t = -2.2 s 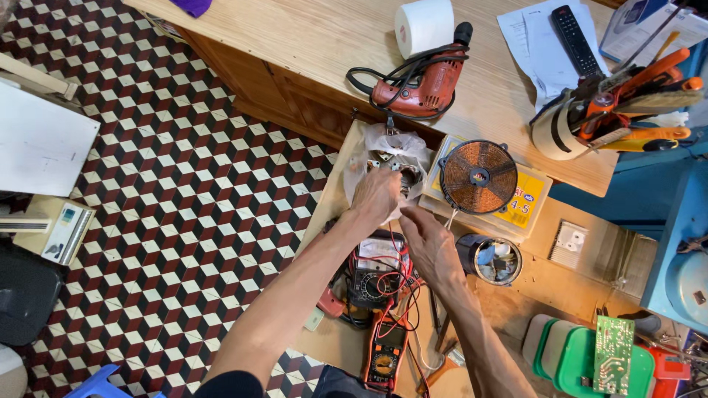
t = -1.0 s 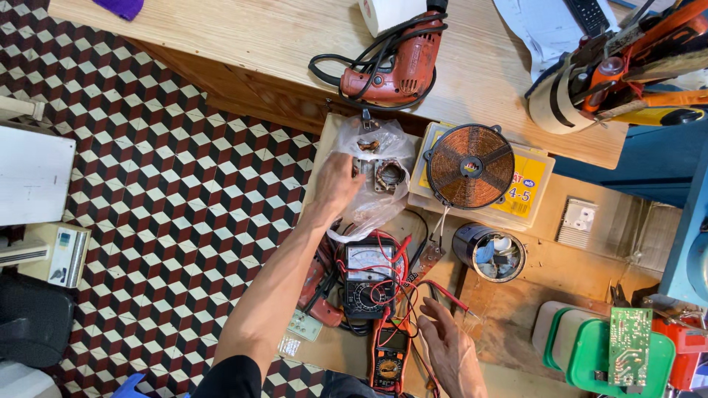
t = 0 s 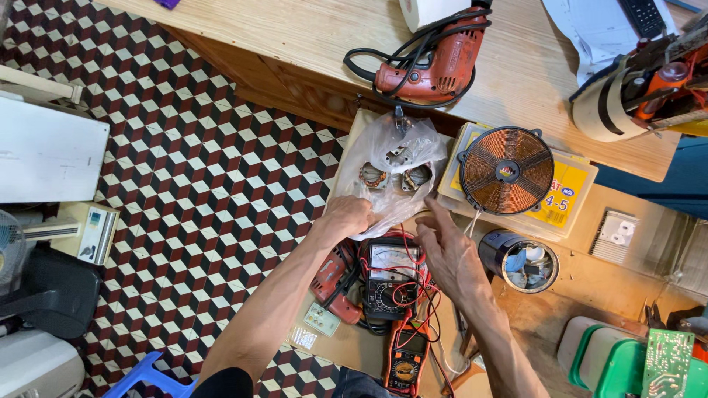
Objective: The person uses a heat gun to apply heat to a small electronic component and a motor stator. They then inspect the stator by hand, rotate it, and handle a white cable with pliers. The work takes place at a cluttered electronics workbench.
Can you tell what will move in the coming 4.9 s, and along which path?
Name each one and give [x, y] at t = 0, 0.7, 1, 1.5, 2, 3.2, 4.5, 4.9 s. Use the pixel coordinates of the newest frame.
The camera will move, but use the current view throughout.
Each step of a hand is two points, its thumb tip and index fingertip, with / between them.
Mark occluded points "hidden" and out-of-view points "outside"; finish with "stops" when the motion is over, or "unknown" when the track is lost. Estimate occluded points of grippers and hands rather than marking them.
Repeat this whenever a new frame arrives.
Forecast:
copper-wound motor stator: [396, 155] [396, 155] [392, 141] [389, 135] [403, 191] outside outside outside
green circuit board: [667, 365] [667, 365] [667, 365] [667, 365] [667, 365] [667, 365] outside [554, 271]
translucent plastic bag of parts: [389, 175] [390, 160] [392, 161] [392, 159] [385, 157] stops
left hand: [371, 216]/[363, 215] [379, 142]/[383, 117] [399, 159]/[379, 128] [397, 152]/[387, 116] [397, 193]/[394, 202] outside outside/[640, 379] outside/[517, 370]
right hand: [421, 230]/[427, 201] [425, 154]/[424, 116] [431, 155]/[427, 117] [436, 158]/[427, 130] [474, 210]/[467, 189] outside outside [580, 329]/[576, 280]

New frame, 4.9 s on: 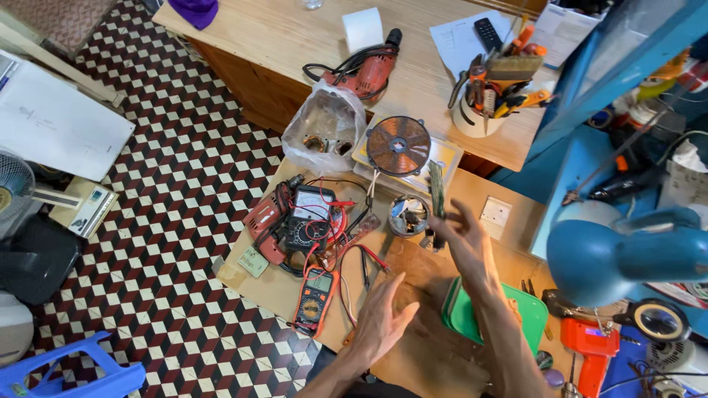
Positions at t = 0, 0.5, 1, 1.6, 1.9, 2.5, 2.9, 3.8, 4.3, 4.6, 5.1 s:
copper-wound motor stator: [512, 312] [512, 312] [512, 312] [503, 320] [506, 323] [516, 326] [511, 318] [521, 327] [515, 328] [509, 325] [505, 320]
green circuit board: [436, 197] [401, 141] [415, 143] stops
left hand: [413, 308]/[400, 274] [353, 293]/[360, 288] [452, 319]/[455, 308] [497, 335]/[476, 301] [491, 328]/[484, 295] [497, 321]/[495, 310] [498, 315]/[498, 317] [518, 317]/[515, 310] [516, 301]/[504, 295] [508, 297]/[501, 293] [501, 298]/[492, 295]
right hand: [438, 222]/[451, 204] [392, 175]/[420, 139] [505, 367]/[514, 356] [519, 335]/[515, 324] [503, 349]/[510, 336] [542, 340]/[537, 335] [536, 348]/[533, 339] [539, 349]/[536, 338] [537, 323]/[537, 314] [519, 297]/[521, 292] [530, 290]/[523, 293]

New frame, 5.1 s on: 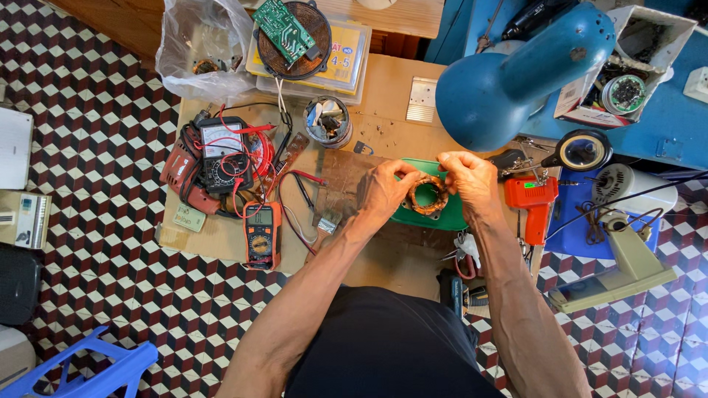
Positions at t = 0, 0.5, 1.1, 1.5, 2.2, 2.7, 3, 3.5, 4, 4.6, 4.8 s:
copper-wound motor stator: [426, 195] [430, 195] [436, 191] [436, 191] [435, 196] [434, 195] [432, 194] [426, 185] [432, 194] [442, 193] [442, 192]
left hand: [419, 175]/[412, 175] [408, 179]/[406, 179] [445, 189]/[446, 195] [445, 188]/[447, 194] [446, 178]/[443, 183] [437, 218]/[414, 178] [448, 212]/[416, 180] [416, 191]/[409, 178] [414, 198]/[422, 189] [412, 197]/[427, 193] [403, 195]/[416, 193]
right hand: [443, 157]/[440, 162] [469, 183]/[463, 181] [461, 207]/[458, 202] [461, 207]/[457, 201] [457, 196]/[459, 183] [465, 196]/[465, 187] [455, 205]/[451, 192] [470, 200]/[467, 183] [458, 194]/[446, 179] [459, 200]/[458, 178] [462, 199]/[461, 177]

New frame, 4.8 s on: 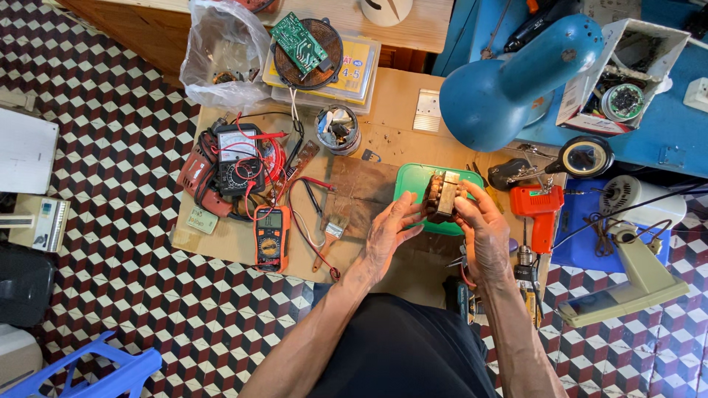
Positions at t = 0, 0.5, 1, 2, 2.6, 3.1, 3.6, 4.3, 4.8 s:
copper-wound motor stator: [444, 196] [438, 199] [429, 198] [420, 196] [429, 185] [442, 173] [440, 171] stops
left hand: [405, 198]/[418, 197] [409, 199]/[423, 195] [406, 187]/[427, 192] [391, 183]/[423, 185] [404, 166]/[436, 176] [419, 156]/[445, 165] [418, 158]/[450, 165] [417, 153]/[450, 166] [415, 151]/[437, 162]
right hand: [462, 203]/[463, 182] [455, 208]/[461, 183] [432, 211]/[457, 182] [442, 209]/[445, 194] [452, 173]/[456, 162] [457, 152]/[457, 147] [464, 149]/[461, 152] [465, 155]/[459, 155] [472, 173]/[463, 174]

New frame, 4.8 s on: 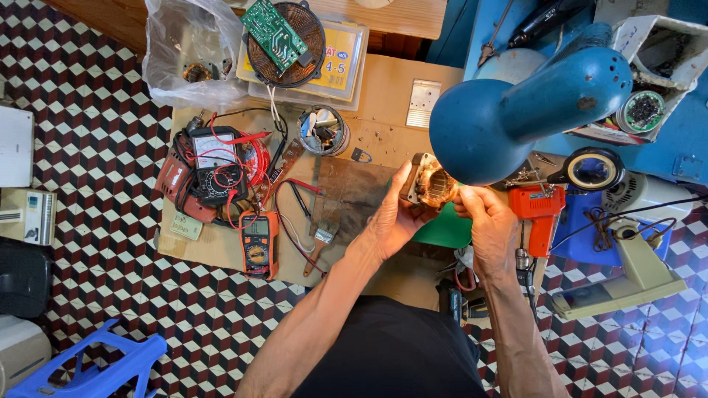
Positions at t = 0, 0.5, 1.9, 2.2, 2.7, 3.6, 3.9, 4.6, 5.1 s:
copper-wound motor stator: [429, 182] [428, 186] [426, 190] [428, 193] [428, 197] [440, 203] [437, 203] [428, 211] [431, 212]
left hand: [404, 166]/[429, 173] [401, 171]/[426, 178] [400, 183]/[420, 184] [404, 186]/[422, 188] [413, 194]/[420, 185] [422, 209]/[421, 190] [422, 206]/[421, 189] [418, 209]/[411, 192] [432, 200]/[425, 187]
right hand: [466, 189]/[457, 188] [455, 197]/[451, 191] [454, 200]/[450, 197] [455, 200]/[450, 195] [443, 201]/[437, 197] [473, 203]/[459, 196] [468, 210]/[457, 199] [447, 200]/[444, 194] [451, 194]/[446, 190]

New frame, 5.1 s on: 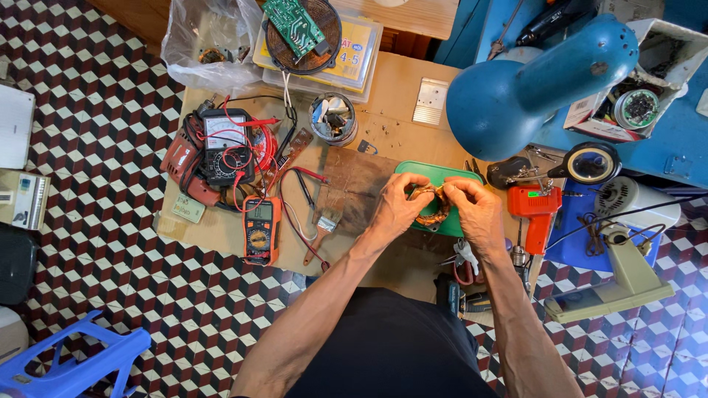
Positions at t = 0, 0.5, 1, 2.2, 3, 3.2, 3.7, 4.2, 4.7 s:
left hand: [430, 194]/[425, 182] [430, 188]/[428, 184] [444, 190]/[445, 180] [450, 193]/[448, 184] [444, 189]/[441, 188] [440, 192]/[438, 191] [451, 189]/[448, 188] [451, 191]/[446, 189] [438, 195]/[441, 187]
right hand: [449, 188]/[445, 185] [461, 193]/[453, 189] [459, 193]/[452, 189] [464, 186]/[459, 185] [468, 187]/[463, 187] [469, 187]/[463, 187] [471, 191]/[463, 189] [460, 197]/[457, 184] [463, 196]/[465, 189]

